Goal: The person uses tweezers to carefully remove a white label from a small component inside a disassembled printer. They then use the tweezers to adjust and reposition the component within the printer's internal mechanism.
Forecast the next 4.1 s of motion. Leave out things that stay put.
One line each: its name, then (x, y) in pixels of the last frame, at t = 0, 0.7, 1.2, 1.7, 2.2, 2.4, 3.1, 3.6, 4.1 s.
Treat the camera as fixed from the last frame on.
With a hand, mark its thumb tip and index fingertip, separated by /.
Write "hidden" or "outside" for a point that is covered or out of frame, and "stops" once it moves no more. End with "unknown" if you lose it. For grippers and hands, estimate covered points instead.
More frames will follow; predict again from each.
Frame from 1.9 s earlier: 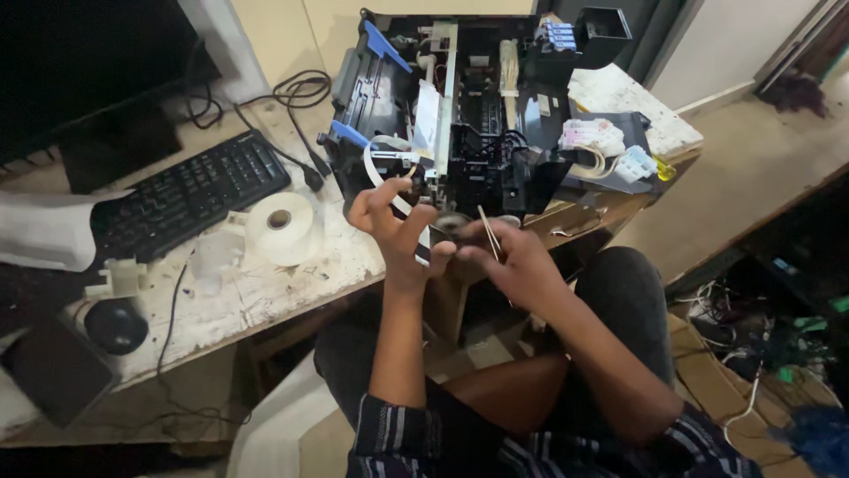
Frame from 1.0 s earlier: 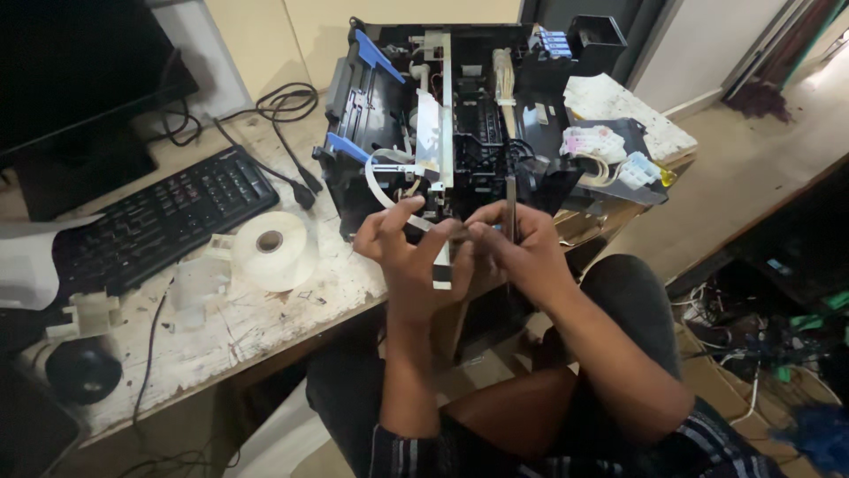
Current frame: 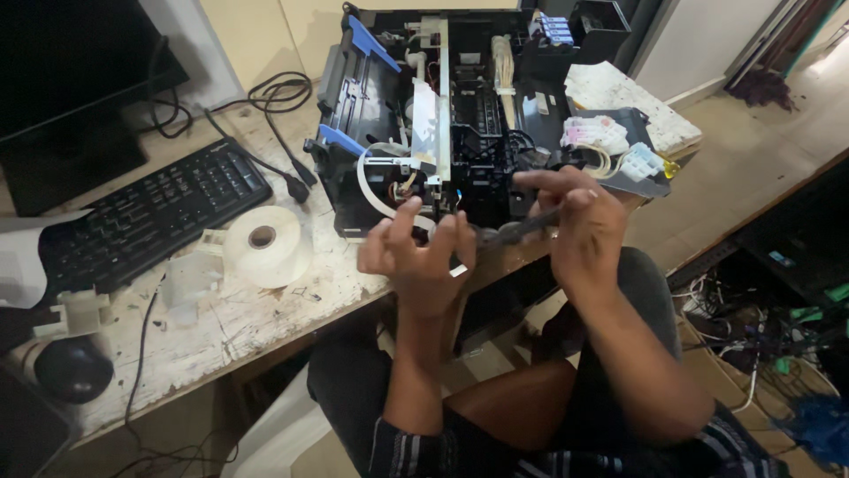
metal tweezers: (524, 227) (532, 227) (547, 229) (542, 236) (544, 239) (535, 240) (530, 223) (538, 192) (543, 195)
right hand: (584, 192)/(526, 184) (490, 230)/(497, 214) (508, 213)/(516, 201) (501, 237)/(503, 210) (505, 223)/(518, 205) (500, 217)/(511, 209) (492, 202)/(499, 195) (497, 183)/(503, 176) (500, 189)/(510, 180)

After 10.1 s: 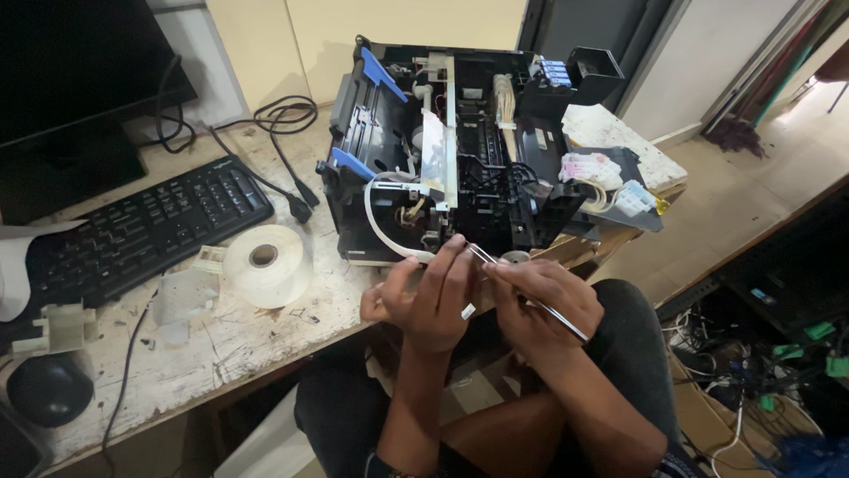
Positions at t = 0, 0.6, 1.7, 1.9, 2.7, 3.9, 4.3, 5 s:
metal tweezers: (528, 292) (522, 295) (532, 285) (537, 281) (538, 292) (544, 305) stops
small component with blue-tipped flat cable: (471, 246) (469, 246) (475, 247) (474, 251) (470, 257) (480, 261) (481, 258) (479, 254)
right hand: (491, 266)/(505, 262) (488, 265)/(498, 260) (498, 255)/(506, 255) (497, 256)/(503, 251) (495, 267)/(509, 263) (500, 275)/(515, 278) (498, 274)/(509, 275) (497, 273)/(509, 274)

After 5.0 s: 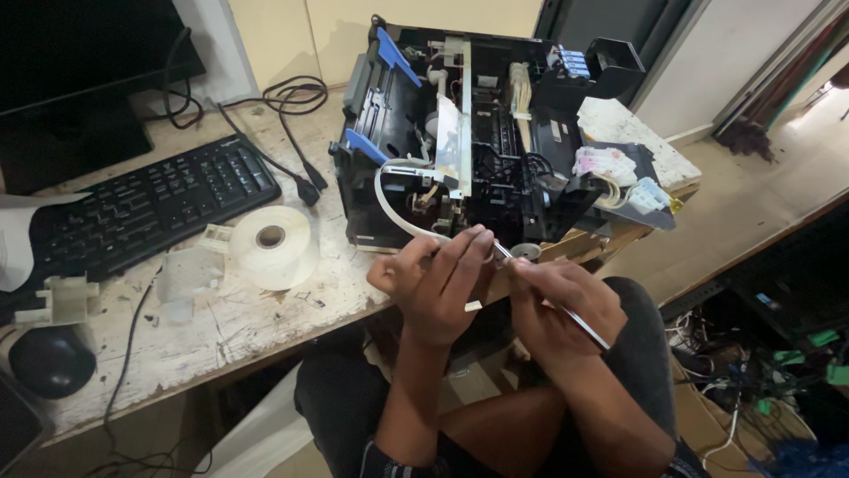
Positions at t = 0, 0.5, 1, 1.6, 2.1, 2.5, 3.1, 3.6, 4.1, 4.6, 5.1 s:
metal tweezers: (552, 295) (556, 291) (536, 305) (524, 311) (519, 311) (512, 313) (513, 315) (514, 316) (510, 316) stops
left hand: (498, 253)/(485, 231) (504, 258)/(480, 231) (489, 258)/(482, 234) (467, 266)/(480, 236) (478, 259)/(476, 246) (480, 254)/(471, 248) (478, 259)/(470, 246) stops
right hand: (512, 260)/(525, 262) (515, 261)/(532, 264) (501, 282)/(520, 286) (496, 290)/(508, 296) (491, 288)/(506, 296) (486, 289)/(500, 300) (483, 290)/(500, 302) (484, 289)/(499, 306) (481, 289)/(496, 302) stops

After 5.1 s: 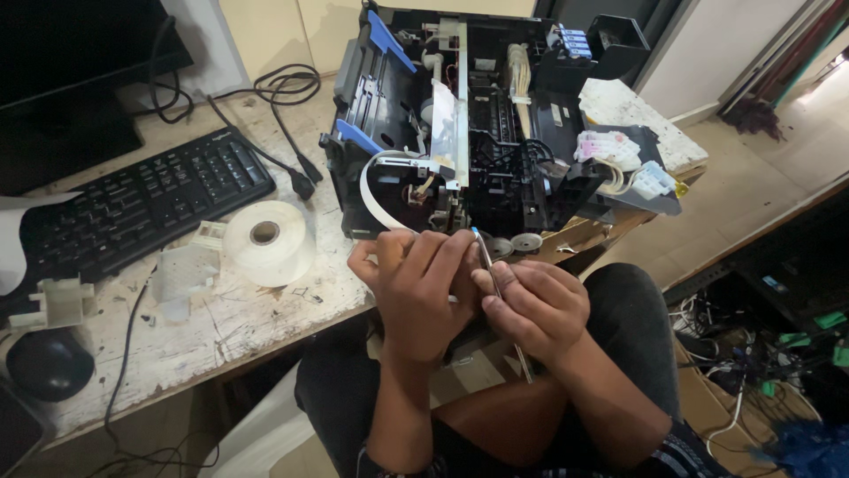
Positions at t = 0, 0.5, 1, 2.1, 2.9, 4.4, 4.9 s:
left hand: (473, 252)/(469, 235) (473, 251)/(468, 234) (480, 249)/(467, 217) (481, 249)/(469, 230) (483, 251)/(466, 231) (476, 247)/(463, 233) (475, 248)/(470, 230)

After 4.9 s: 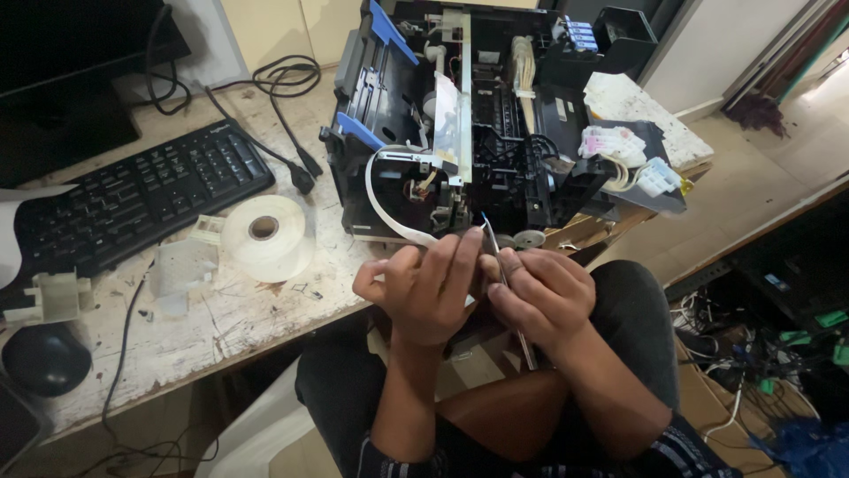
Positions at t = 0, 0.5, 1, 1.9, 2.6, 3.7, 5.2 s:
metal tweezers: (509, 293) (507, 294) (509, 295) (509, 294) (563, 227) (555, 241) (520, 243)
long white ribbon cable: (379, 211) (375, 213) (378, 211) (378, 210) (370, 207) (376, 194) (375, 200)
small component with blue-tipped flat cable: (483, 222) (478, 223) (478, 224) (481, 225) (477, 217) (488, 208) (478, 197)
left hand: (478, 246)/(473, 227) (480, 246)/(465, 227) (477, 246)/(470, 231) (486, 247)/(472, 231) (464, 230)/(463, 217) (480, 225)/(473, 203) (477, 213)/(465, 192)
right hand: (480, 265)/(494, 279) (476, 263)/(494, 283) (476, 267)/(494, 284) (480, 260)/(495, 281) (542, 221)/(554, 216) (530, 233)/(539, 218) (493, 219)/(516, 225)

